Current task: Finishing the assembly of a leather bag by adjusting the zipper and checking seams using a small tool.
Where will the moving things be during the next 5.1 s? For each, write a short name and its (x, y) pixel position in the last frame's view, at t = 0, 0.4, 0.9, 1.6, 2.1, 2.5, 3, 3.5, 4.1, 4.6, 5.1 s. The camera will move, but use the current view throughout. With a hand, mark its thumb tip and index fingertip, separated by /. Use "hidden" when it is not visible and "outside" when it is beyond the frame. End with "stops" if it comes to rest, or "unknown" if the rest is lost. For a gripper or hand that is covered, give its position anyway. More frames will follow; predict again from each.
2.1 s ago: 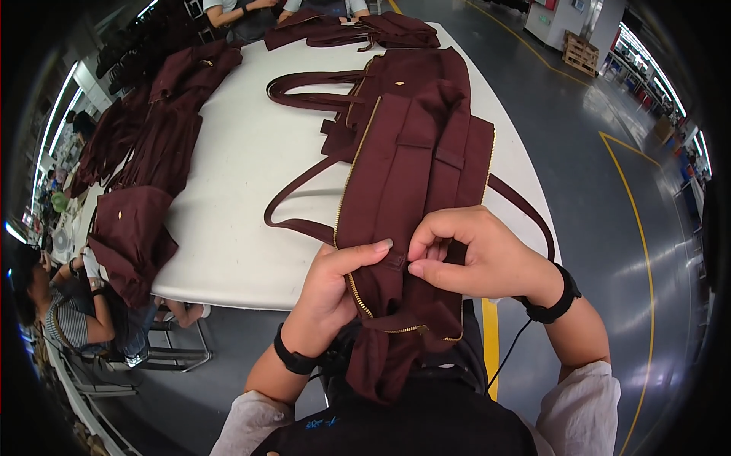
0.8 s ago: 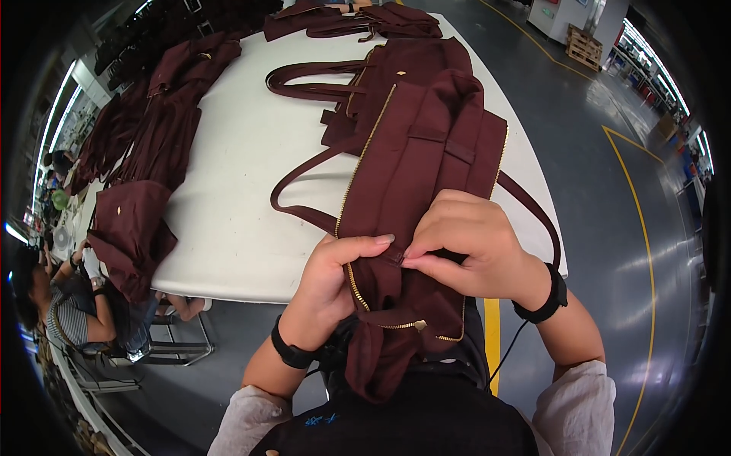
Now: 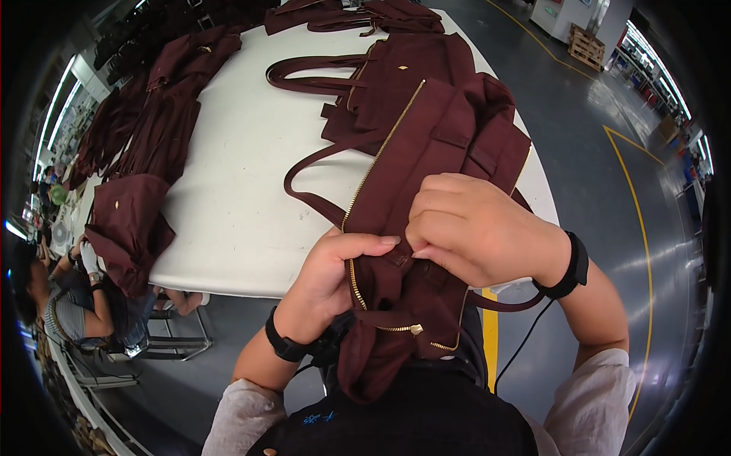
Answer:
left hand: (383, 239)/(399, 223) (383, 237)/(398, 234) (386, 238)/(407, 238) (383, 239)/(398, 232) (375, 236)/(393, 227) (373, 236)/(392, 227) (372, 233)/(388, 229) (377, 233)/(391, 216) (398, 241)/(400, 203) (396, 241)/(391, 197) (389, 235)/(379, 194)
right hand: (423, 255)/(426, 247) (421, 261)/(422, 252) (424, 258)/(430, 255) (422, 264)/(419, 254) (413, 260)/(404, 250) (412, 262)/(405, 252) (408, 255)/(405, 245) (410, 252)/(404, 243) (427, 272)/(428, 272) (424, 269)/(422, 271) (411, 261)/(410, 262)

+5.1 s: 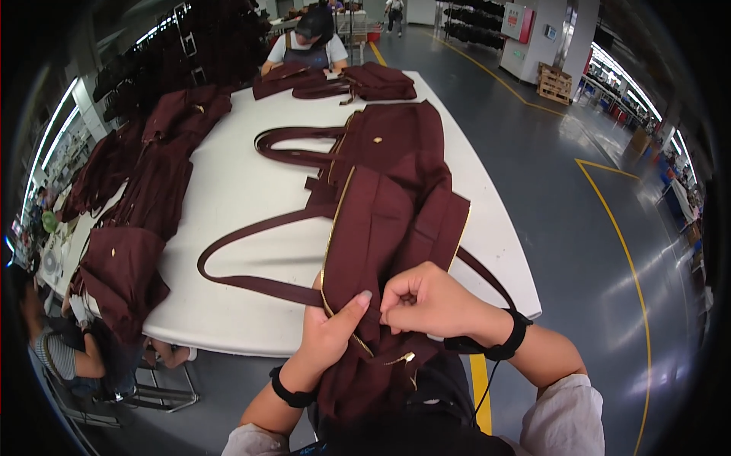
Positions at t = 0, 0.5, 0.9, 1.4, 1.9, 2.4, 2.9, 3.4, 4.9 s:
left hand: (365, 298)/(355, 264) (350, 295)/(353, 268) (351, 296)/(358, 273) (348, 295)/(357, 282) (347, 297)/(368, 296) (348, 298)/(359, 289) (345, 296)/(359, 292) (344, 295)/(354, 292) (349, 296)/(353, 274)
right hand: (385, 319)/(385, 319) (380, 316)/(377, 319) (375, 316)/(375, 320) (370, 317)/(370, 320) (372, 314)/(370, 318) (369, 308)/(371, 315) (370, 316)/(371, 307) (373, 319)/(371, 311) (377, 330)/(380, 324)

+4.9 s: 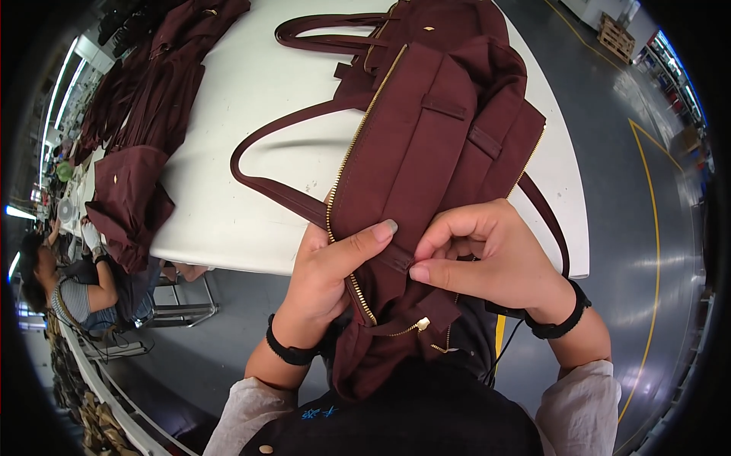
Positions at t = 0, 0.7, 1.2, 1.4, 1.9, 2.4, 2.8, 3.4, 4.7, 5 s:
burgundy tote bag with gold zipper: (423, 199) (418, 200) (415, 201) (414, 202) (413, 205) (431, 202) (435, 204) (422, 207) (431, 212) (435, 214)
left hand: (385, 222)/(393, 187) (381, 221)/(382, 190) (378, 214)/(378, 197) (381, 218)/(383, 203) (380, 219)/(383, 199) (404, 244)/(395, 212) (409, 241)/(399, 209) (387, 214)/(399, 188) (401, 214)/(420, 195) (403, 217)/(423, 201)
right hand: (418, 274)/(423, 266) (408, 261)/(410, 261) (404, 252)/(401, 255) (405, 250)/(399, 253) (407, 255)/(403, 255) (427, 271)/(428, 273) (432, 263)/(431, 268) (421, 259)/(427, 256) (436, 239)/(446, 233) (436, 240)/(445, 231)

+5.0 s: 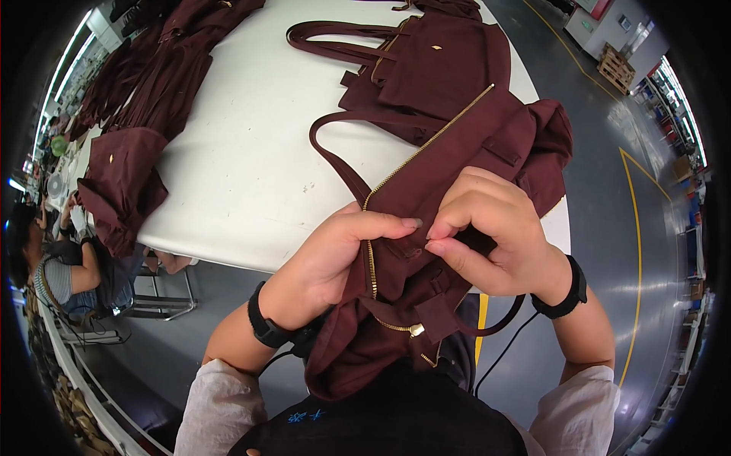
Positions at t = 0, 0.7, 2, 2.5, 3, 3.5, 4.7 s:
burgundy tote bag with gold zipper: (436, 221) (428, 216) (404, 210) (396, 207) (398, 216) (396, 214) (393, 195)
left hand: (407, 222)/(424, 209) (395, 213)/(416, 214) (367, 178)/(383, 150) (293, 154)/(318, 146) (329, 292)/(345, 271) (330, 292)/(358, 267) (346, 282)/(354, 235)
right hand: (436, 246)/(446, 237) (422, 249)/(420, 242) (405, 275)/(405, 240) (399, 271)/(402, 248) (391, 260)/(400, 248) (390, 262)/(401, 253) (456, 213)/(466, 185)

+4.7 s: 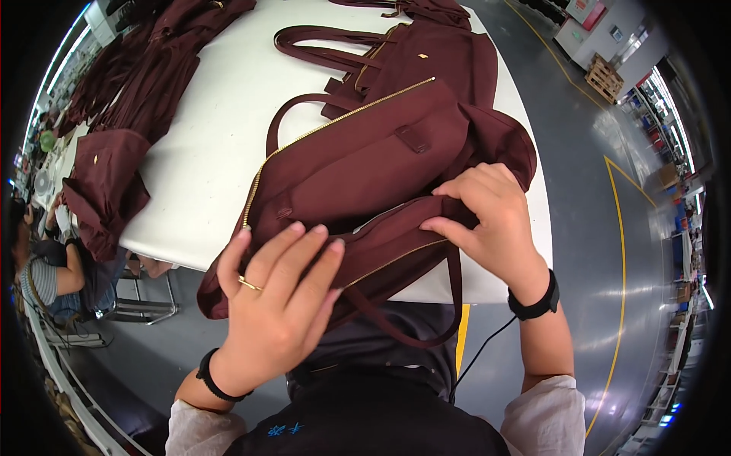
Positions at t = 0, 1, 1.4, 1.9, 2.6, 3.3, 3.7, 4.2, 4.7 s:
burgundy tote bag with gold zipper: (371, 207) (367, 231) (366, 231) (370, 228) (371, 227) (367, 228) (367, 229) (366, 228) (362, 238)
left hand: (324, 294)/(331, 248) (398, 273)/(413, 261) (397, 274)/(412, 265) (392, 279)/(416, 268) (401, 285)/(420, 277) (395, 285)/(407, 279) (397, 288)/(413, 278) (397, 283)/(401, 268) (367, 229)/(361, 182)
right hand: (435, 226)/(446, 198) (449, 268)/(447, 246) (450, 268)/(447, 251) (445, 263)/(447, 246) (439, 271)/(443, 262) (437, 269)/(442, 254) (437, 270)/(442, 256) (436, 270)/(441, 256) (433, 280)/(436, 269)

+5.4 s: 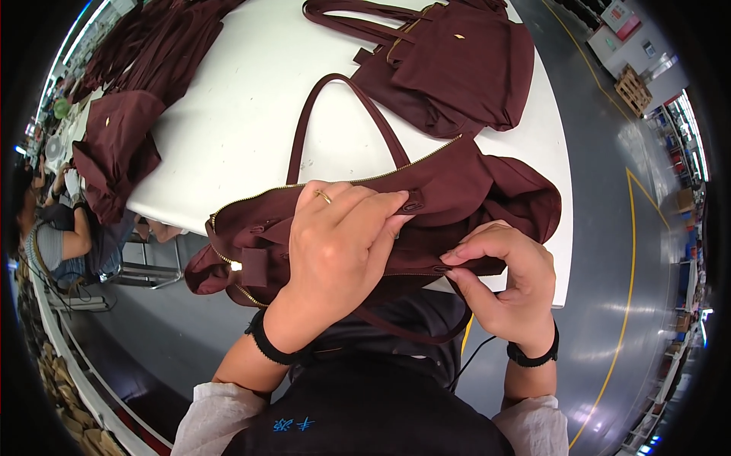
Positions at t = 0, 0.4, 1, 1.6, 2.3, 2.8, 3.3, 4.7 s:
left hand: (392, 215)/(400, 196) (399, 224)/(413, 204) (399, 231)/(410, 211) (401, 231)/(409, 216) (401, 232)/(411, 215) (400, 232)/(409, 214) (401, 229)/(411, 215) (401, 224)/(408, 212)
right hand: (456, 270)/(460, 255) (461, 258)/(468, 230) (437, 231)/(432, 212) (433, 236)/(434, 213) (438, 228)/(437, 215) (434, 222)/(434, 217) (433, 220)/(433, 218) (424, 222)/(426, 216)

